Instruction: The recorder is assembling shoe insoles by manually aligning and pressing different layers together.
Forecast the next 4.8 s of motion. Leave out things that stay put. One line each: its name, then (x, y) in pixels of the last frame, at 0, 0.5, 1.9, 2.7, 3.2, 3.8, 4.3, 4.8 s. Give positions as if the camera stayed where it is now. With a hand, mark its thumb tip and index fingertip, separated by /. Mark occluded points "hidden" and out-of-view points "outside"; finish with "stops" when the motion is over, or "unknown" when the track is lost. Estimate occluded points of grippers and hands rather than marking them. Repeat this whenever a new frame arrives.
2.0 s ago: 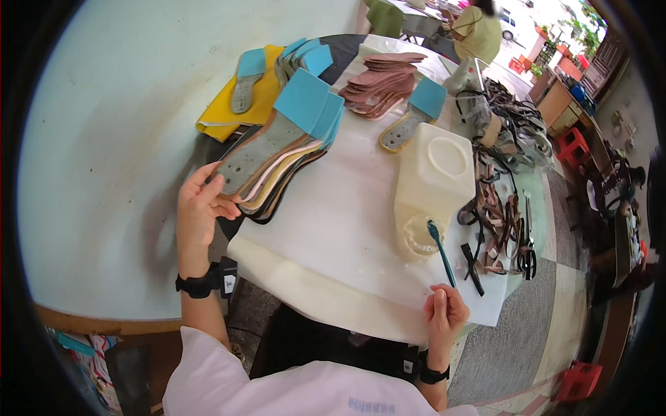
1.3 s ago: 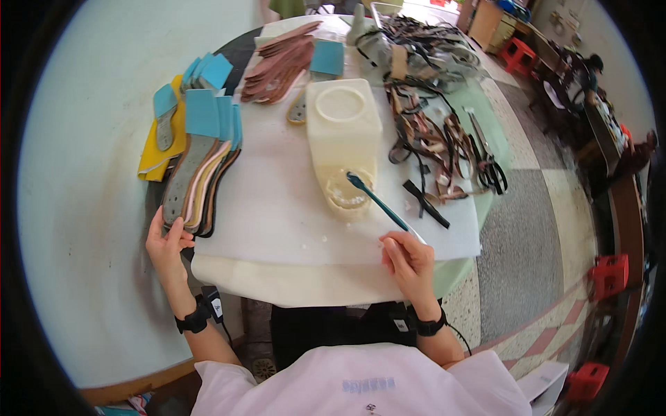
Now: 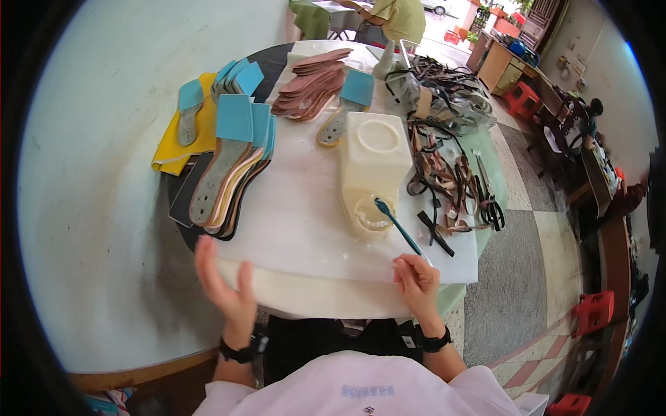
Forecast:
plain grey insole with rounded blue toe: (188, 113) (188, 113) (188, 113) (188, 113) (188, 119) (183, 118) (185, 103) (138, 110)
left hand: (244, 260)/(217, 241) (285, 273)/(283, 268) (266, 289)/(268, 273) unknown
right hand: (401, 262)/(396, 264) (442, 266)/(434, 270) (419, 269)/(415, 272) (398, 269)/(398, 265) (398, 270)/(399, 267) (399, 266)/(401, 264) (398, 266)/(401, 265) (404, 271)/(405, 268)

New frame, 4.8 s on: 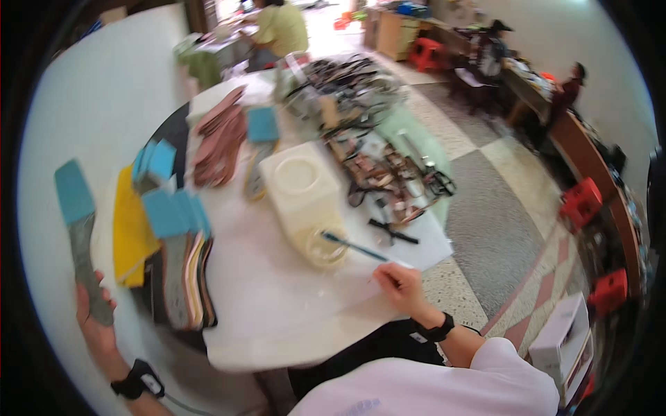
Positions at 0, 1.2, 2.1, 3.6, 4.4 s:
brown-edged grey insole with square blue toe: (174, 253) (174, 253) (174, 253) (174, 254) (210, 275)
plain grey insole with rounded blue toe: (82, 241) (291, 304) (319, 330) (304, 321) (291, 304)
left hand: (78, 286)/(85, 269) (309, 343)/(299, 316) (306, 353)/(329, 337) (200, 300)/(164, 285) (240, 344)/(191, 334)
right hand: (378, 277)/(378, 274) (374, 265)/(376, 266) (388, 313)/(379, 306) (364, 297)/(353, 296) (347, 324)/(346, 293)

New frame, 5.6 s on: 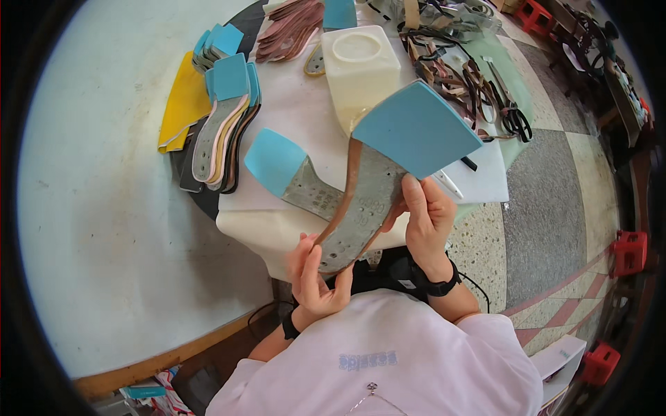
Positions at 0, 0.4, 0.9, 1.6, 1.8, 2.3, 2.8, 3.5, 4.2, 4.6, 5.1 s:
brown-edged grey insole with square blue toe: (377, 179) (382, 180) (344, 230) (345, 231) (350, 237) (351, 236) (362, 229) (395, 203) (445, 179) (460, 180) (461, 173)
left hand: (344, 260)/(316, 247) (364, 260)/(329, 243) (332, 238)/(314, 209) (316, 219)/(320, 213) (327, 218)/(326, 214) (314, 217)/(321, 214) (343, 211)/(340, 198) (384, 232)/(382, 240) (395, 248)/(395, 240) (396, 255)/(406, 245) (402, 253)/(407, 233)
right hand: (410, 181)/(391, 186) (417, 188)/(406, 182) (380, 208)/(375, 198) (378, 216)/(370, 202) (381, 222)/(373, 205) (382, 218)/(374, 206) (392, 213)/(384, 201) (427, 194)/(423, 179) (470, 174)/(461, 164) (482, 176)/(472, 165) (479, 173)/(471, 166)

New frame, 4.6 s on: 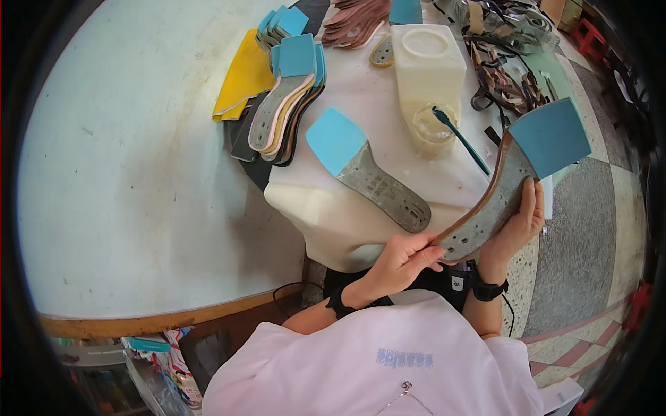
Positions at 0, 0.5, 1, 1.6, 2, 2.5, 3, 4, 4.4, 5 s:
brown-edged grey insole with square blue toe: (512, 182) (509, 176) (501, 179) (394, 163) (239, 110) (271, 94) (275, 91) (280, 86) stops
plain grey insole with rounded blue toe: (364, 174) (364, 174) (364, 174) (364, 174) (364, 174) (364, 174) (364, 174) (364, 174) (353, 170) (422, 257)
left hand: (439, 249)/(449, 242) (444, 248)/(452, 230) (445, 254)/(452, 245) (351, 246)/(364, 235) (234, 176)/(248, 164) (243, 131)/(251, 121) (254, 134)/(235, 122) (306, 105)/(283, 78) (309, 143)/(310, 131) (367, 248)/(356, 233)
right hand: (531, 184)/(524, 172) (528, 181)/(522, 173) (501, 210)/(511, 185) (407, 244)/(416, 201) (461, 213)/(456, 205) (471, 214)/(467, 205) (484, 223)/(478, 215) (486, 232)/(483, 226) (471, 243)/(471, 230) (489, 275)/(491, 230)

